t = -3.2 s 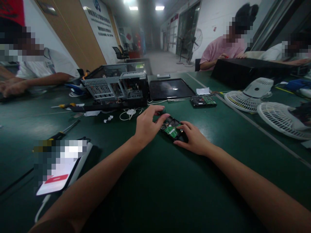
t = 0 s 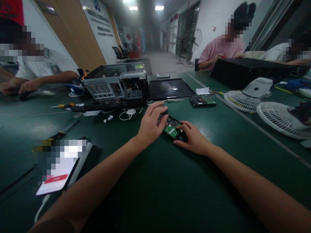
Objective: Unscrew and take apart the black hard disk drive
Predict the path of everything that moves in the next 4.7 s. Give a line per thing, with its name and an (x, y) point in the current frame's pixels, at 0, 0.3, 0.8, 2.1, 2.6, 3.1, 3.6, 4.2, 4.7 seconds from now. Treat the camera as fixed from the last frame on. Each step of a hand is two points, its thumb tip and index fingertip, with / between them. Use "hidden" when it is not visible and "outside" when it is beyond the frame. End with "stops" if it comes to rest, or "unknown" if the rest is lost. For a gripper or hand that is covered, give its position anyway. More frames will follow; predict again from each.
left hand: (166, 115)/(168, 108) (166, 114)/(166, 107) (167, 115)/(165, 109) (164, 112)/(167, 108) (165, 113)/(169, 108) (166, 114)/(165, 109) (166, 113)/(165, 107) (163, 112)/(166, 106) (159, 111)/(165, 105)

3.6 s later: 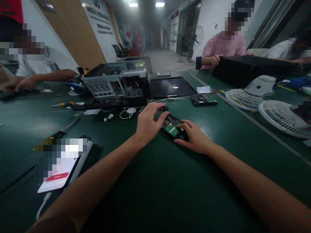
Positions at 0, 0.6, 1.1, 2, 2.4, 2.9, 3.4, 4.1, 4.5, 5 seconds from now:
left hand: (166, 112)/(166, 105) (163, 111)/(166, 104) (160, 110)/(166, 103) (164, 112)/(166, 104) (167, 113)/(166, 105) (164, 112)/(167, 105) (164, 112)/(166, 104) (163, 111)/(167, 105) (166, 112)/(164, 107) (163, 111)/(166, 105)

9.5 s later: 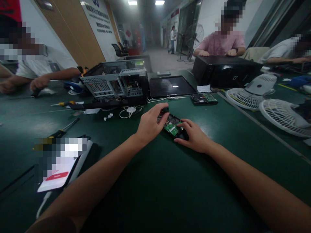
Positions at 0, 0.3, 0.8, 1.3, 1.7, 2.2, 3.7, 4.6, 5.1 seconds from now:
stubby dark green screwdriver: (165, 111) (166, 110) (163, 110) (159, 106) (162, 108) (165, 109) (164, 109) (165, 110) (166, 110)
left hand: (167, 114)/(169, 104) (166, 112)/(169, 106) (166, 113)/(164, 105) (161, 108)/(162, 102) (166, 112)/(166, 105) (166, 112)/(169, 106) (167, 112)/(165, 107) (167, 112)/(168, 107) (169, 114)/(166, 105)

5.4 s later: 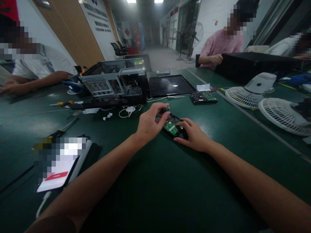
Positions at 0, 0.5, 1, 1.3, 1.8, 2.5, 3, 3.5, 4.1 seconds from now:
left hand: (168, 113)/(167, 106) (167, 112)/(170, 107) (167, 113)/(171, 108) (166, 113)/(170, 108) (167, 115)/(167, 104) (168, 114)/(170, 106) (167, 112)/(167, 104) (165, 109)/(165, 100) (164, 111)/(166, 99)

